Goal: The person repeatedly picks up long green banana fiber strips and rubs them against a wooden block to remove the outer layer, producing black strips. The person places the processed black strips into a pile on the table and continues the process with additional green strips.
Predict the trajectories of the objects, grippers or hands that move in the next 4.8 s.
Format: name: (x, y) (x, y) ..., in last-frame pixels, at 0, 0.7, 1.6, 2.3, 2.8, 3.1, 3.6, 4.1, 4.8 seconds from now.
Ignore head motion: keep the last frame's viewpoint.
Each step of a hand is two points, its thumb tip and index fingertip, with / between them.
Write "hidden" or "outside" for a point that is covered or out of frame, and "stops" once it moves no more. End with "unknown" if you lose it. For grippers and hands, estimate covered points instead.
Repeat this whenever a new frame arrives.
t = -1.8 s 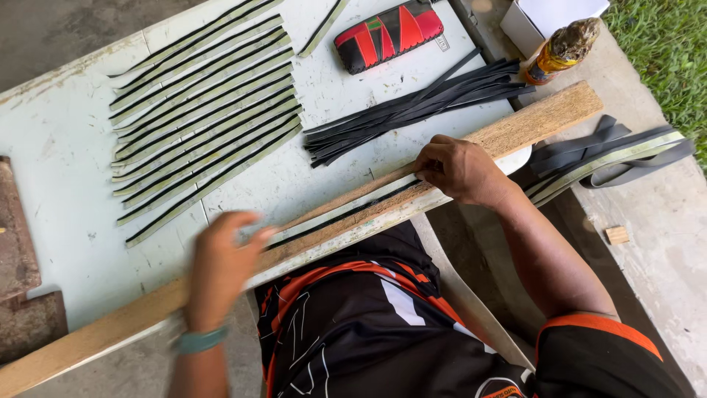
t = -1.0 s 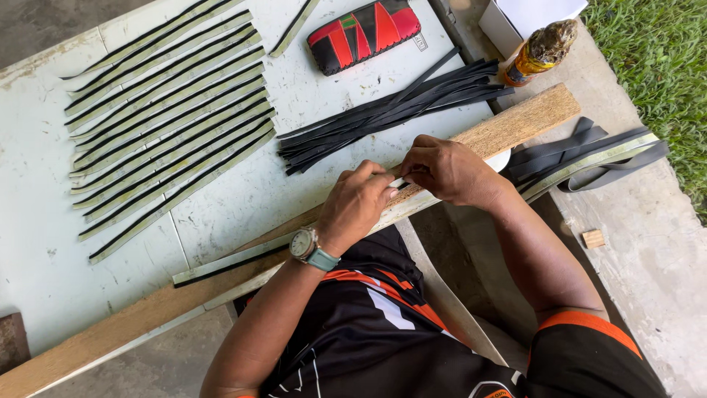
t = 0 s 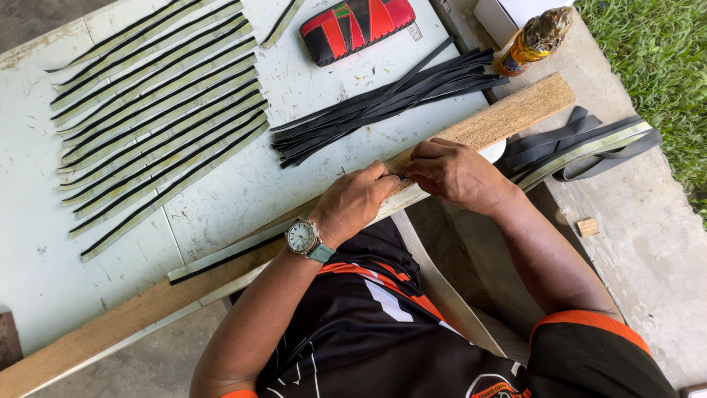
long green and black strip: (281, 233) (275, 239) (287, 232) (300, 228) (302, 229) (304, 228) (318, 223) stops
left hand: (386, 187)/(396, 179) (369, 197)/(377, 187) (347, 210)/(356, 201) (338, 215)/(346, 203) (329, 223)/(338, 212) (334, 222)/(336, 215) (310, 235)/(319, 224) (311, 235)/(315, 226) (305, 240)/(302, 233)
right hand: (413, 184)/(406, 172) (435, 209)/(403, 166) (409, 211)/(382, 184) (391, 220)/(362, 192) (384, 227)/(355, 199) (373, 232)/(348, 202) (370, 238)/(339, 210) (355, 241)/(329, 212) (344, 243)/(310, 217)

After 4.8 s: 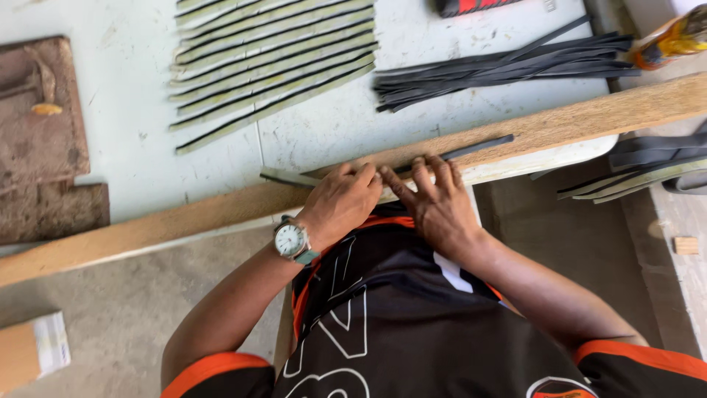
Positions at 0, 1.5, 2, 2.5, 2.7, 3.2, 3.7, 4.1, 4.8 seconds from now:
long green and black strip: (392, 172) (389, 175) (392, 175) (392, 176) (378, 178) (399, 170) (496, 136) (501, 135) (506, 128)
left hand: (373, 190)/(370, 183) (369, 190)/(379, 180) (370, 191)/(379, 181) (370, 190)/(379, 178) (366, 190)/(378, 179) (368, 179)/(377, 169) (475, 145)/(477, 140) (468, 148)/(467, 147) (450, 151)/(451, 148)
right hand: (409, 202)/(385, 167) (391, 219)/(389, 176) (455, 194)/(449, 159) (450, 192)/(456, 158) (386, 206)/(376, 166) (510, 165)/(495, 153) (637, 101)/(623, 80) (525, 171)/(505, 134) (506, 168)/(493, 130)

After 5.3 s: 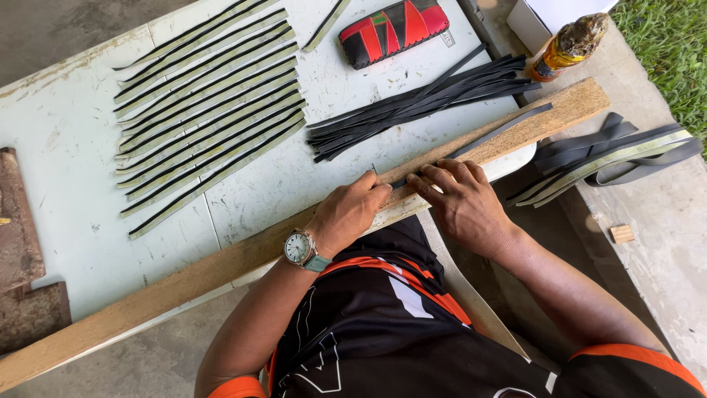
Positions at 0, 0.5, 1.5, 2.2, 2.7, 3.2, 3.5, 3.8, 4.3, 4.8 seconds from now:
long green and black strip: (436, 164) (438, 166) (421, 174) (436, 167) (435, 168) (432, 181) (439, 179) (431, 179) (451, 168) (465, 160)
left hand: (378, 197)/(387, 187) (367, 205)/(373, 197) (367, 204)/(368, 206) (346, 215)/(357, 205) (347, 216)/(349, 216) (358, 214)/(353, 221) (357, 216)/(352, 223) (352, 218)/(350, 221) (353, 218)/(357, 209) (346, 221)/(352, 212)
right hand: (432, 202)/(408, 174) (423, 211)/(395, 182) (468, 187)/(435, 158) (406, 218)/(378, 191) (400, 225)/(375, 199) (390, 240)/(362, 204) (388, 234)/(372, 199) (436, 199)/(432, 165) (389, 228)/(366, 191) (397, 230)/(372, 203)

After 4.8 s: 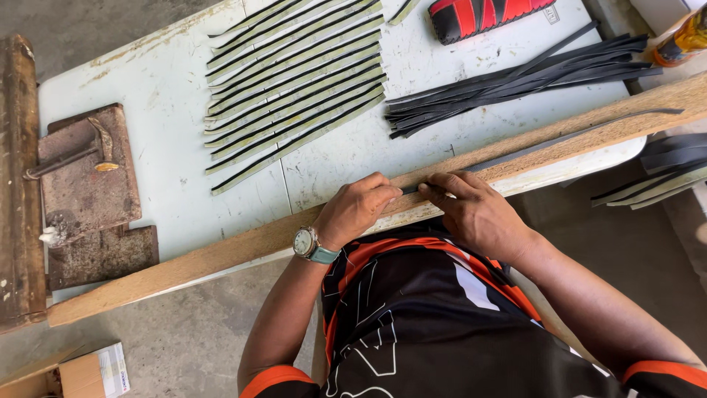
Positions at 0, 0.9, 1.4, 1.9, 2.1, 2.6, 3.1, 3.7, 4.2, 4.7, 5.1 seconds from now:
long green and black strip: (530, 147) (518, 145) (501, 154) (493, 156) (513, 144) (522, 135) (506, 142) (492, 143) (494, 151) (488, 108) (483, 116)
left hand: (391, 201)/(399, 193) (365, 214)/(367, 196) (390, 221)/(385, 189) (375, 216)/(378, 193) (389, 213)/(384, 190) (448, 200)/(440, 164) (389, 205)/(382, 179) (382, 204)/(377, 183) (378, 193)/(376, 187) (378, 173)/(368, 149) (356, 205)/(349, 190)
right hand: (445, 215)/(421, 185) (427, 212)/(399, 184) (408, 224)/(391, 182) (425, 210)/(410, 174) (476, 191)/(465, 154) (473, 187)/(465, 150) (487, 181)/(481, 142) (627, 110)/(630, 75) (636, 97)/(633, 92) (577, 75)/(576, 41) (462, 78)/(442, 55)

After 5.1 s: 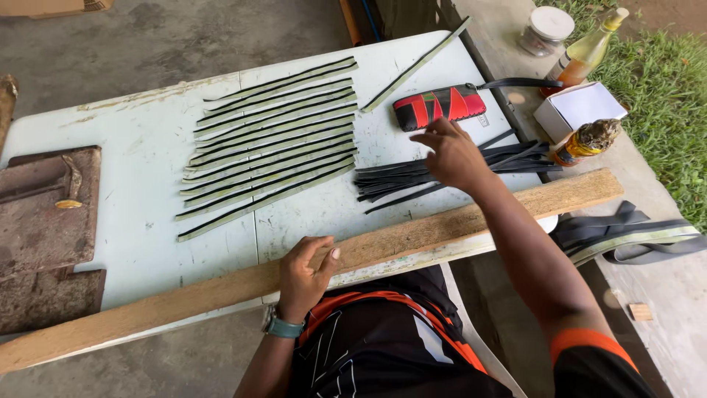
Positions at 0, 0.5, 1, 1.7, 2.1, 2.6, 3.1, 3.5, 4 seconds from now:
long green and black strip: (418, 64) (413, 71) (414, 61) (383, 182) (406, 228) (327, 240) (363, 238) (388, 229) (388, 233)
left hand: (339, 251)/(333, 238) (333, 257)/(328, 243) (319, 254)/(315, 242) (399, 185)/(416, 177) (414, 233)/(429, 214) (245, 251)/(249, 240) (237, 271)/(227, 266) (385, 246)/(380, 226) (441, 226)/(442, 212)
right hand: (431, 156)/(416, 137) (380, 122)/(369, 116) (377, 103)/(376, 98) (416, 272)/(451, 217) (424, 252)/(413, 226) (441, 227)/(440, 223) (451, 218)/(444, 212) (458, 216)/(454, 211) (461, 219)/(457, 212)

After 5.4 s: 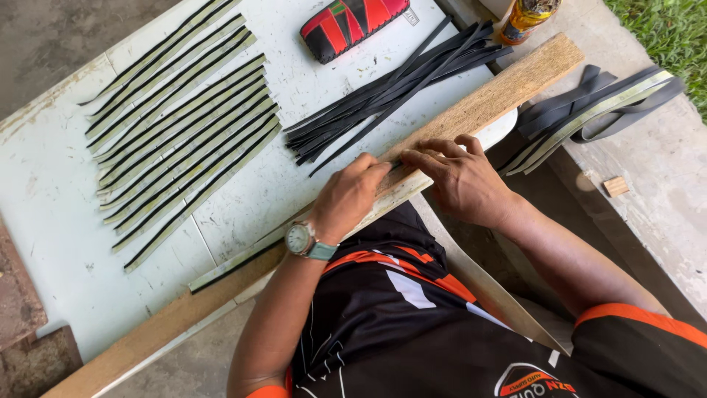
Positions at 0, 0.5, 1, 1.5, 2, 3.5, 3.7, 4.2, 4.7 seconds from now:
long green and black strip: (285, 232) (285, 230) (288, 235) (298, 231) (312, 223) (324, 214) (329, 210) (331, 219) (413, 161)
left hand: (375, 176)/(386, 166) (369, 185)/(377, 173) (354, 203)/(360, 194) (353, 202)/(359, 192) (335, 215)/(341, 205) (310, 229)/(316, 222) (312, 230)/(314, 220) (306, 238)/(308, 229) (394, 177)/(393, 170)
right hand: (433, 180)/(402, 150) (423, 185)/(393, 159) (415, 197)/(383, 171) (405, 201)/(368, 179) (396, 216)/(360, 187) (383, 223)/(348, 193) (433, 181)/(396, 160) (418, 194)/(405, 180) (489, 102)/(475, 91)

